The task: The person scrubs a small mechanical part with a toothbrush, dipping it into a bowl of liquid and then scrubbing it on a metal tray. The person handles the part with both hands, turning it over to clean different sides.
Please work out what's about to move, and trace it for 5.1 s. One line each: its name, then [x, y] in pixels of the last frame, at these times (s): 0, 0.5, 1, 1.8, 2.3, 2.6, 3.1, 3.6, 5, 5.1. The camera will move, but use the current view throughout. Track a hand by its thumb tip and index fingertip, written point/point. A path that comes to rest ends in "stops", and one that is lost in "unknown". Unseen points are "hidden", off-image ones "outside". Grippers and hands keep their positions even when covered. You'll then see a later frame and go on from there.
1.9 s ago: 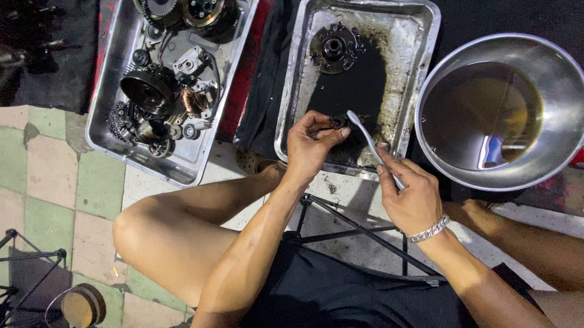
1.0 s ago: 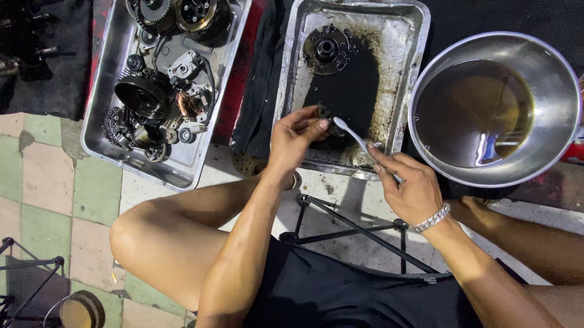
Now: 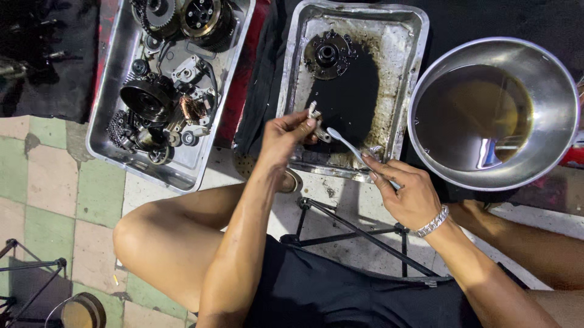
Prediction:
small curved metal engine part: [318, 123] [321, 125] [327, 126] [331, 129] [329, 129] [334, 132] [337, 132] [335, 131] [345, 124] [345, 125]
left hand: [314, 120]/[316, 112] [310, 124]/[312, 126] [318, 128]/[316, 130] [332, 134]/[324, 132] [332, 136]/[329, 126] [335, 138]/[331, 132] [336, 136]/[333, 133] [340, 138]/[336, 129] stops
right hand: [373, 177]/[365, 157] [369, 176]/[367, 153] [377, 175]/[374, 151] [378, 172]/[376, 149] [368, 179]/[366, 156] [369, 177]/[368, 156] [364, 176]/[365, 156] [367, 178]/[365, 156] [372, 185]/[369, 157] [374, 187]/[370, 159]

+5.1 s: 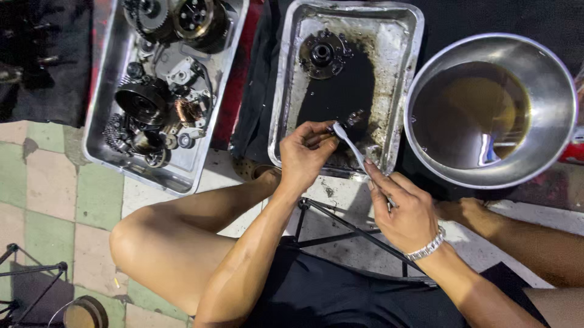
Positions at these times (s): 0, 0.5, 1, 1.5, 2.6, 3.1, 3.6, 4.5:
grey-white toothbrush: [360, 159] [363, 159] [383, 159] [368, 157] [399, 165] [403, 170] [397, 171] [393, 172]
small curved metal engine part: [341, 126] [340, 126] [340, 128] [338, 136] [328, 157] [333, 153] [330, 160] [327, 160]
left hand: [334, 141]/[332, 127] [334, 140]/[332, 126] [337, 141]/[334, 124] [336, 143]/[331, 125] [323, 143]/[331, 133] [326, 142]/[333, 131] [331, 144]/[339, 138] [327, 148]/[333, 143]
right hand: [371, 188]/[367, 159] [376, 188]/[370, 162] [397, 187]/[395, 161] [380, 185]/[377, 160] [413, 185]/[414, 162] [418, 187]/[416, 169] [411, 185]/[408, 168] [412, 191]/[402, 173]

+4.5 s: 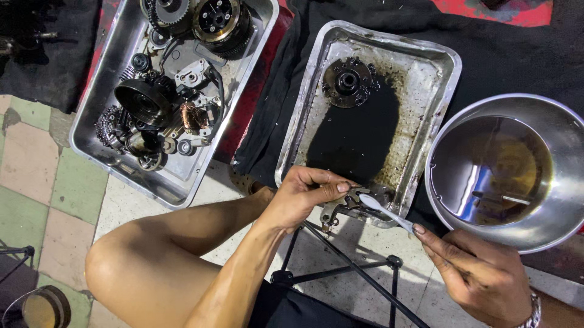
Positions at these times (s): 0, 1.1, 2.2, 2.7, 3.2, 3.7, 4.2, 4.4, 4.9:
grey-white toothbrush: [410, 226] [404, 221] [378, 196] [379, 189] [389, 200] [389, 184] [380, 194] [390, 184] [385, 187]
small curved metal engine part: [342, 203] [339, 199] [341, 175] [345, 179] [347, 177] [344, 178] [345, 175] [349, 180] [352, 179]
left hand: [344, 190]/[350, 185] [339, 184]/[346, 183] [333, 163]/[343, 160] [340, 166]/[351, 161] [339, 166]/[350, 161] [337, 166]/[348, 161] [336, 164]/[348, 160] [340, 167]/[352, 162] [343, 168]/[354, 163]
right hand: [427, 250]/[420, 230] [423, 245]/[418, 223] [386, 222]/[388, 203] [388, 213]/[392, 192] [396, 224]/[402, 203] [395, 208]/[399, 185] [386, 219]/[390, 196] [397, 208]/[402, 190] [389, 208]/[393, 189]

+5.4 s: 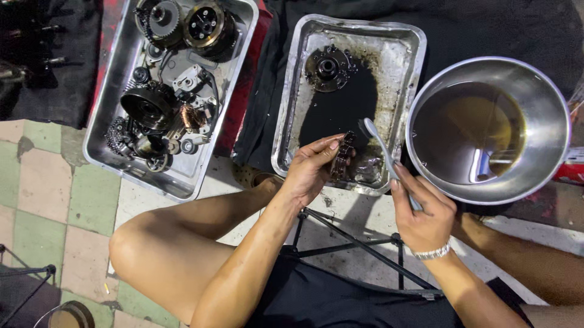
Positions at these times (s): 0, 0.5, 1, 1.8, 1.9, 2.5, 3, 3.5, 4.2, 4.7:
grey-white toothbrush: [390, 162] [381, 177] [389, 156] [387, 153] [387, 153] [389, 153] [397, 151] [392, 151] [366, 166] [371, 163]
small curved metal engine part: [342, 155] [336, 158] [329, 142] [343, 131] [340, 130] [337, 126] [340, 101] [349, 127] [343, 123] [340, 134]
left hand: [335, 145]/[345, 136] [333, 143]/[346, 138] [324, 132]/[320, 125] [339, 132]/[330, 132] [333, 133]/[325, 133] [328, 138]/[324, 130] [325, 113]/[321, 111] [335, 131]/[336, 134] [340, 135]/[334, 127] [343, 141]/[340, 125]
right hand: [395, 182]/[401, 163] [389, 194]/[391, 178] [394, 170]/[394, 153] [392, 170]/[391, 152] [392, 172]/[391, 153] [393, 170]/[393, 151] [401, 168]/[403, 150] [394, 168]/[397, 144] [370, 189]/[373, 167] [375, 184]/[380, 163]

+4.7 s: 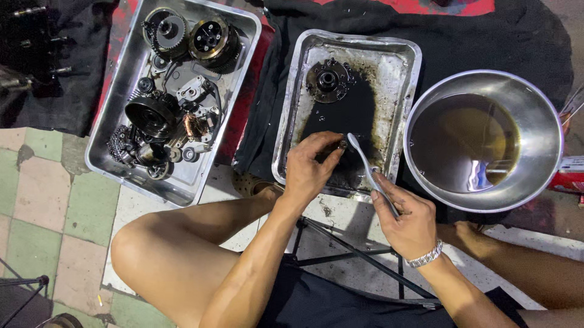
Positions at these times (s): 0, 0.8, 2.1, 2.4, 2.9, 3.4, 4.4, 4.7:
small curved metal engine part: [339, 145] [339, 171] [341, 163] [339, 166] [338, 163] stops
left hand: [341, 151]/[339, 136] [330, 175]/[329, 165] [337, 170]/[333, 160] [335, 172]/[331, 162] [335, 171]/[332, 161] [335, 167]/[329, 156] [339, 167]/[333, 151] [338, 168]/[333, 153]
right hand: [374, 194]/[378, 173] [376, 197]/[378, 182] [382, 197]/[382, 181] [379, 200]/[378, 183] [375, 195]/[374, 176] [373, 194]/[371, 177] [366, 200]/[364, 183] [369, 201]/[368, 181]

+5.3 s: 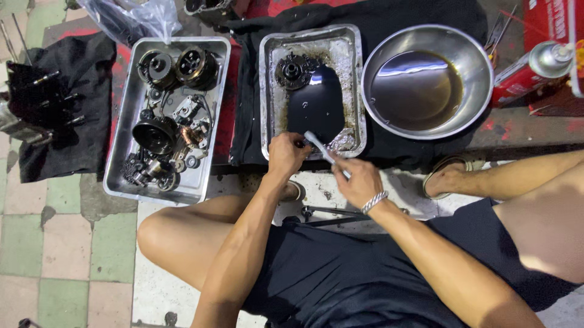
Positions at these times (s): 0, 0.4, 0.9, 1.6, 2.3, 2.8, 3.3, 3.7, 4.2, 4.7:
grey-white toothbrush: [327, 154] [331, 149] [332, 148] [328, 148] [323, 152] [331, 148] [332, 150] [335, 147] [328, 153] [328, 141]
small curved metal engine part: [304, 143] [306, 141] [307, 142] [307, 141] [306, 147] [305, 143] [307, 140] [309, 139] [312, 124] [308, 132]
left hand: [308, 148]/[302, 138] [308, 147]/[303, 138] [308, 149]/[302, 141] [306, 150]/[302, 142] [306, 151]/[300, 144] [305, 149]/[299, 141] [307, 145]/[301, 138] [307, 145]/[303, 137] [314, 134]/[308, 125] [312, 134]/[306, 124]
right hand: [337, 169]/[333, 154] [337, 162]/[333, 149] [338, 158]/[338, 148] [336, 159]/[335, 152] [331, 165]/[329, 160] [337, 158]/[336, 151] [334, 157]/[333, 147] [337, 154]/[337, 144] [330, 160]/[329, 148] [333, 156]/[332, 141]

